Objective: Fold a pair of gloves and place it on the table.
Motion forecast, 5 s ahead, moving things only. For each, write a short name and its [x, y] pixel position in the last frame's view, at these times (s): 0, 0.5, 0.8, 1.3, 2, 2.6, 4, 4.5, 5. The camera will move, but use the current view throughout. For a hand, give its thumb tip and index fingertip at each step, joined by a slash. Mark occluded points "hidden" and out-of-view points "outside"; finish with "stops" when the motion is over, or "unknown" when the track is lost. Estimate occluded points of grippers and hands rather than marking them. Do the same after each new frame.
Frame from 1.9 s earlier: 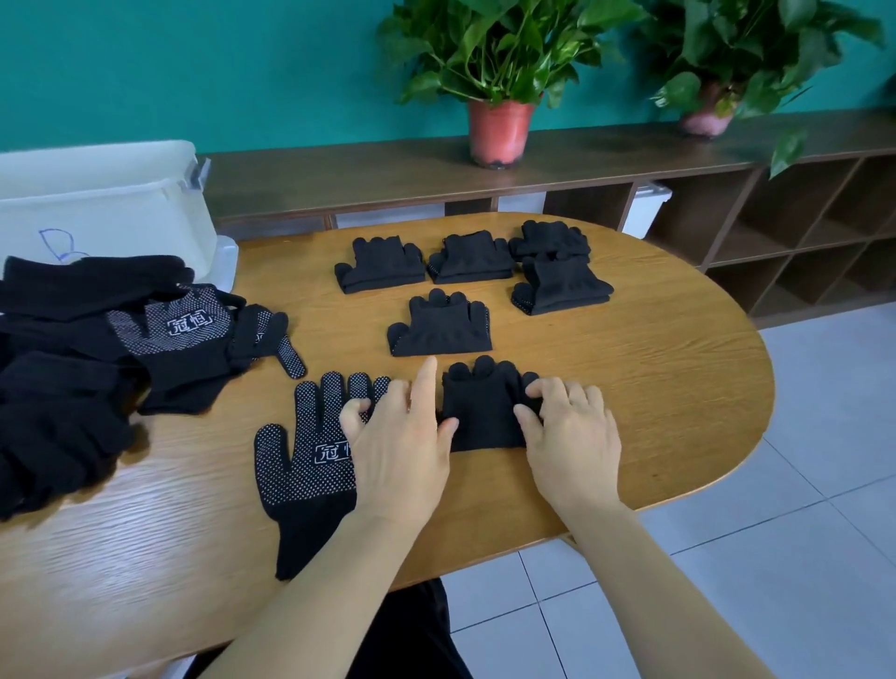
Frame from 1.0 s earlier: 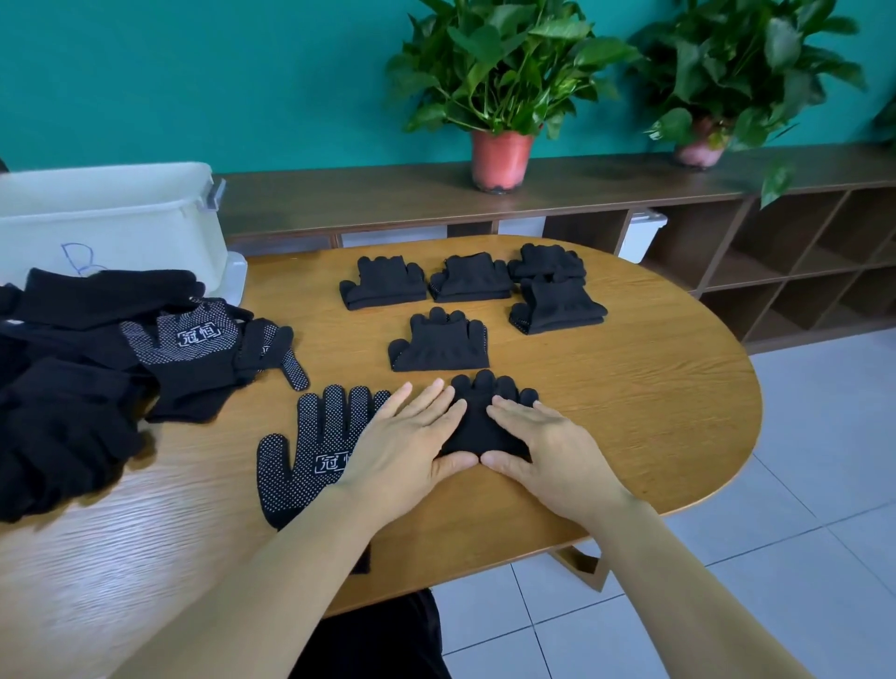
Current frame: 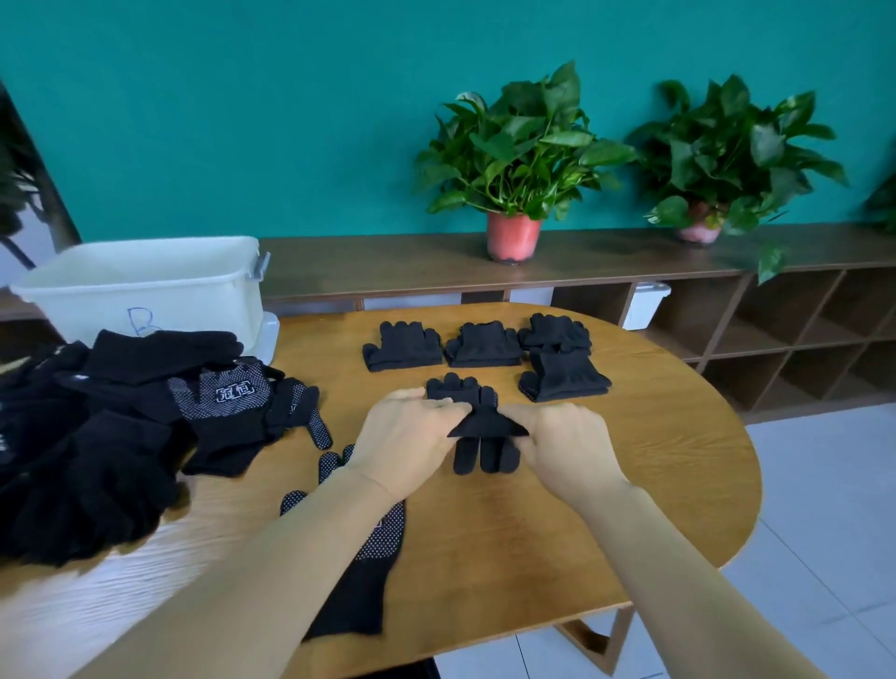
folded pair of black gloves: [484, 431] [462, 336] [453, 407] [454, 400] [479, 377] stops
black glove with white dots: [224, 402] [224, 402] [224, 402] [224, 402] [224, 402] [224, 402] [227, 396] [208, 372] [261, 471]
left hand: [448, 460]/[458, 426] [437, 325]/[450, 301] [414, 450]/[437, 407] [440, 427]/[452, 395] [455, 408]/[465, 392] [379, 410]/[389, 384] [207, 441]/[218, 432] [151, 343]/[173, 339] [222, 402]/[179, 444]
right hand: [518, 422]/[502, 418] [491, 329]/[480, 323] [496, 444]/[476, 399] [468, 450]/[464, 407] [503, 418]/[489, 386] [490, 463]/[470, 411] [237, 423]/[252, 427] [217, 358]/[219, 362] [261, 392]/[250, 419]

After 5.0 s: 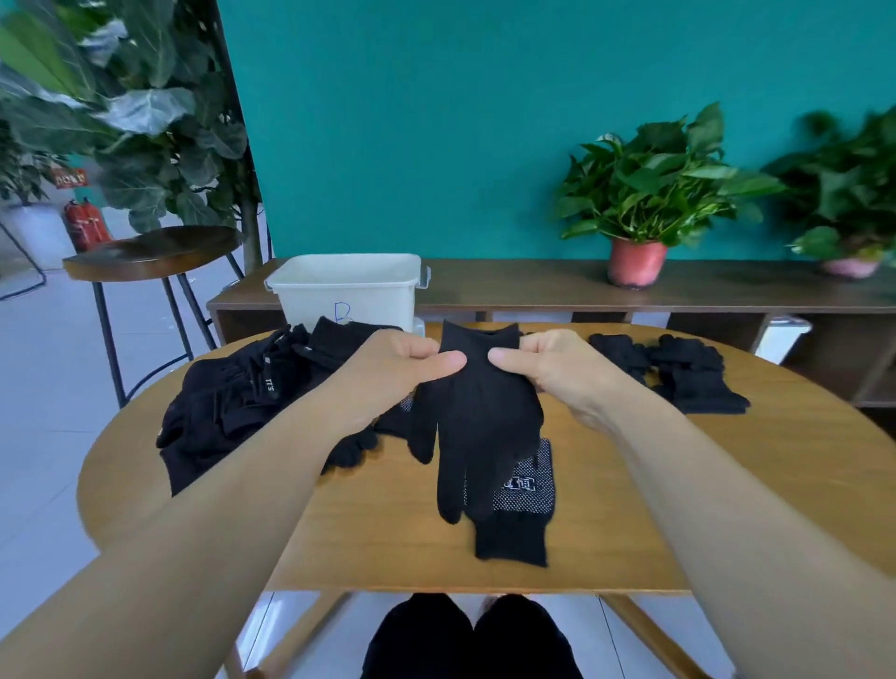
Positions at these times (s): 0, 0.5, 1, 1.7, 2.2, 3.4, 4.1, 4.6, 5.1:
black glove with white dots: [479, 413] [587, 418] [619, 458] [614, 490] [609, 490] [617, 498] stops
black glove with white dots: [428, 394] [428, 394] [428, 394] [428, 394] [428, 394] [428, 394] [411, 386] [428, 345] [542, 393]
left hand: [471, 355]/[424, 386] [568, 372]/[528, 384] [600, 474]/[575, 490] [622, 511]/[604, 460] [613, 489]/[590, 444] [394, 436]/[401, 426] [393, 375]/[395, 376] [408, 310]/[412, 311] [523, 355]/[510, 374]
right hand: [488, 354]/[488, 369] [597, 353]/[608, 386] [645, 470]/[647, 483] [631, 487]/[625, 451] [615, 490]/[627, 456] [454, 441]/[454, 430] [413, 365]/[407, 371] [427, 315]/[425, 330] [557, 342]/[571, 360]

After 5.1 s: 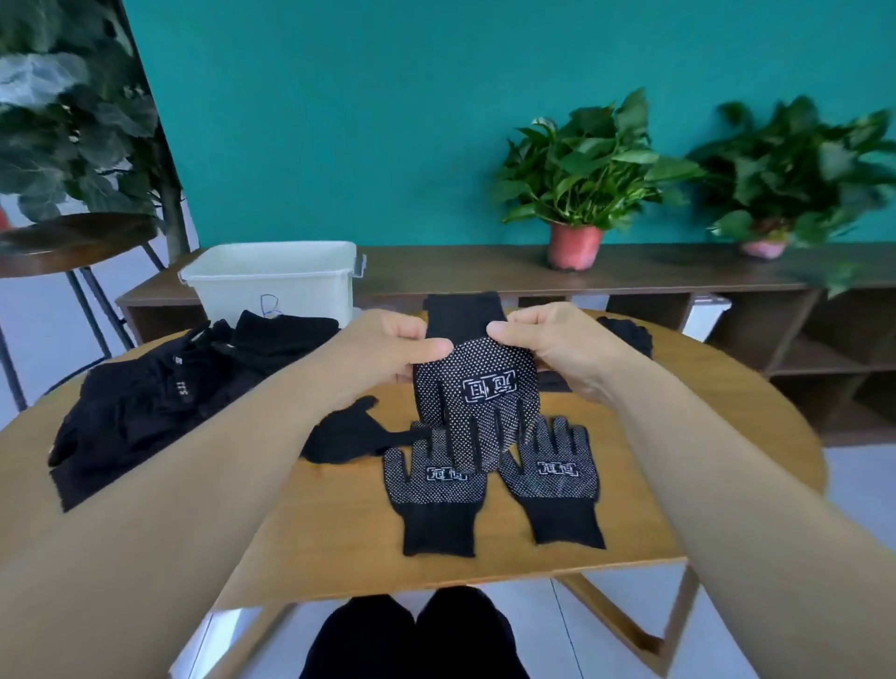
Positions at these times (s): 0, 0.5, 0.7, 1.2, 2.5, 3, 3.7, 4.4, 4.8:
black glove with white dots: [476, 381] [547, 376] [551, 348] [551, 390] [550, 477] [546, 472] [557, 480] [557, 474] [558, 457]
left hand: [448, 344]/[438, 364] [535, 340]/[524, 361] [541, 328]/[535, 344] [538, 394]/[511, 408] [498, 490]/[534, 493] [568, 499]/[543, 438] [565, 541]/[537, 458] [562, 533]/[554, 503] [547, 479]/[542, 464]
right hand: [481, 330]/[494, 348] [563, 341]/[568, 355] [571, 328]/[587, 349] [576, 396]/[611, 409] [608, 498]/[575, 481] [562, 463]/[562, 425] [598, 504]/[593, 456] [572, 524]/[567, 490] [575, 473]/[582, 483]

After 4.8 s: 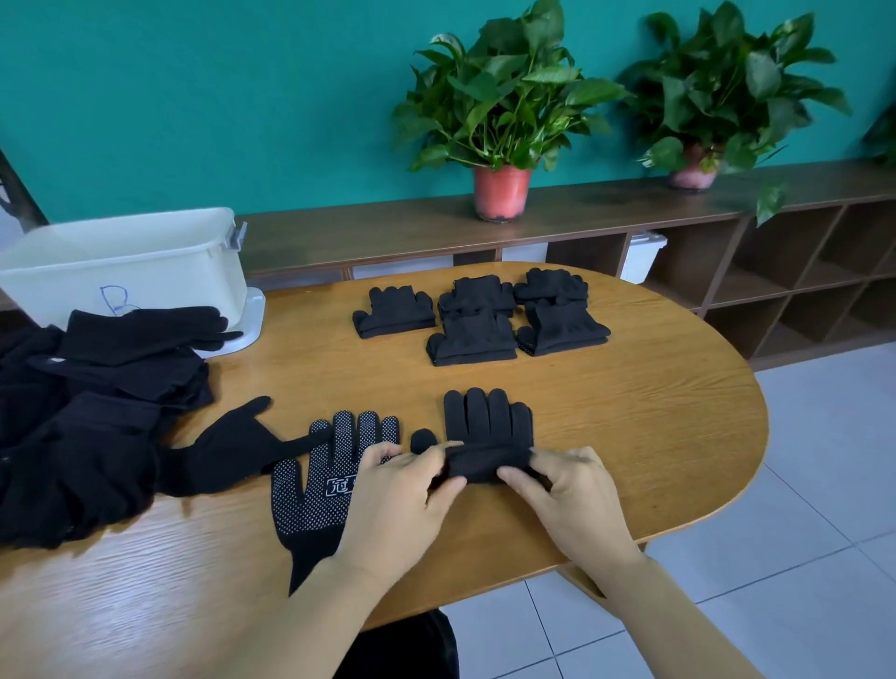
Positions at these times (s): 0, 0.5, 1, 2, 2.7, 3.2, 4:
black glove with white dots: [484, 441] [480, 434] [478, 427] [481, 422] [394, 336] [369, 370] [375, 349]
left hand: [466, 476]/[461, 457] [456, 439]/[428, 383] [478, 469]/[473, 404] [475, 448]/[470, 418] [369, 317]/[378, 300] [328, 425]/[349, 387] [350, 367]/[358, 372]
right hand: [500, 462]/[511, 470] [497, 445]/[518, 424] [478, 472]/[483, 427] [510, 475]/[496, 427] [401, 321]/[386, 320] [407, 403]/[388, 374] [395, 368]/[396, 364]

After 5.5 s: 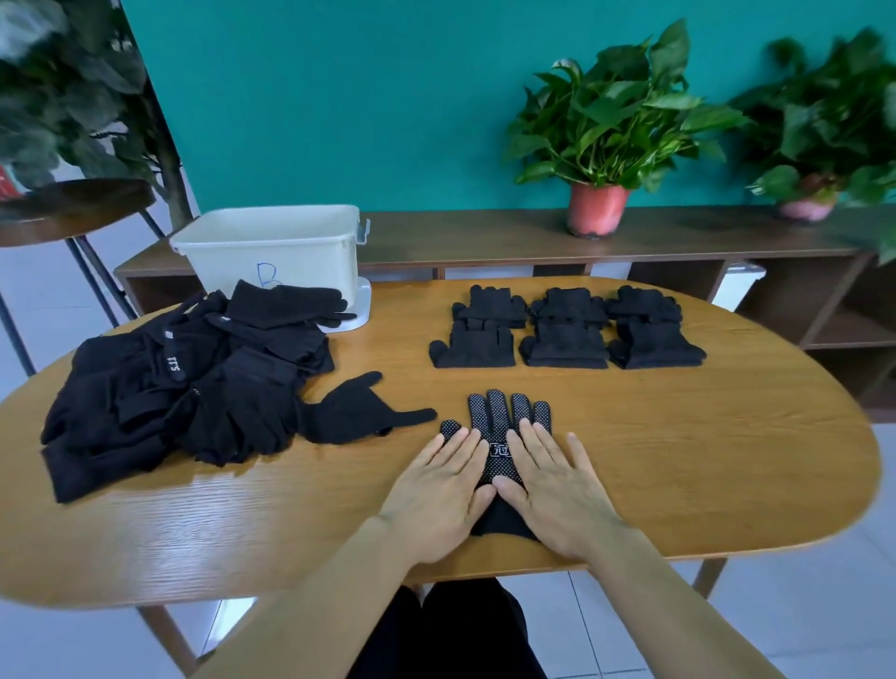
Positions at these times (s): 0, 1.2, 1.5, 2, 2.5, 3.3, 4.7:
black glove with white dots: [353, 412] [346, 410] [350, 405] [358, 424] [375, 416] [351, 425] [400, 413]
left hand: [498, 480]/[487, 430] [309, 433]/[314, 396] [294, 439]/[315, 401] [307, 404]/[311, 398] [319, 387]/[318, 381] [318, 390]/[277, 423] [352, 380]/[362, 398]
right hand: [512, 477]/[508, 418] [308, 433]/[323, 411] [328, 440]/[334, 446] [349, 392]/[333, 391] [368, 364]/[355, 379] [335, 397]/[353, 421] [398, 365]/[414, 394]

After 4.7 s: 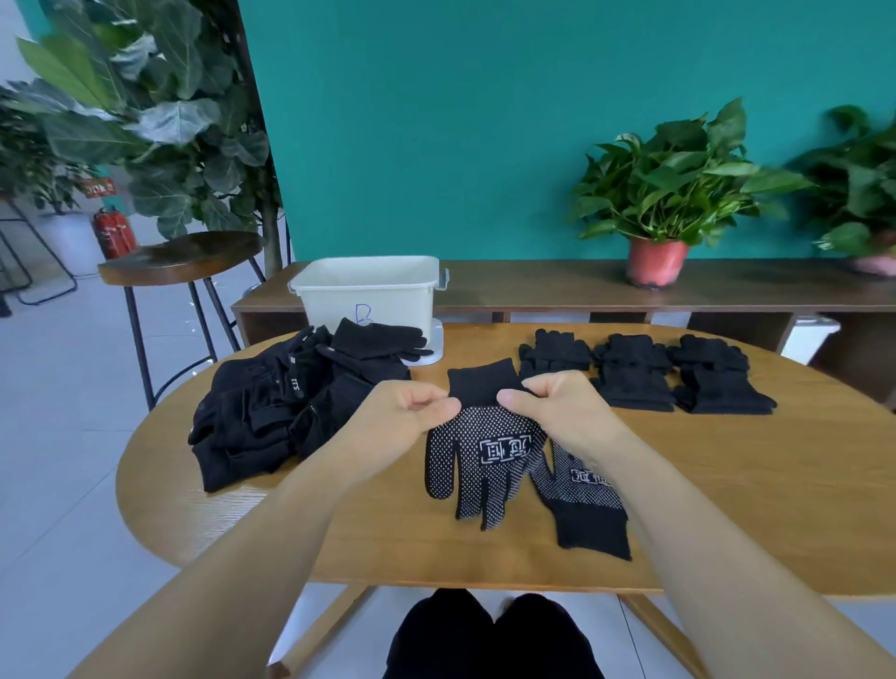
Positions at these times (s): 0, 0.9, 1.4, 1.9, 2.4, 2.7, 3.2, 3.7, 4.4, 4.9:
black glove with white dots: [484, 437] [594, 397] [591, 386] [588, 438] [587, 455] [584, 459] [586, 469] [587, 480] [585, 492] [583, 495]
left hand: [459, 401]/[466, 417] [571, 361]/[578, 375] [574, 374]/[578, 382] [570, 464]/[561, 472] [561, 486]/[562, 487] [556, 484]/[556, 493] [553, 498]/[566, 500] [548, 500]/[558, 506] [539, 511]/[555, 509] [570, 460]/[583, 433]
right hand: [495, 391]/[505, 417] [608, 356]/[603, 375] [606, 375]/[619, 396] [604, 473]/[620, 491] [624, 541]/[600, 501] [626, 532]/[600, 498] [637, 532]/[610, 507] [630, 511]/[608, 515] [631, 537]/[607, 522] [597, 473]/[601, 440]

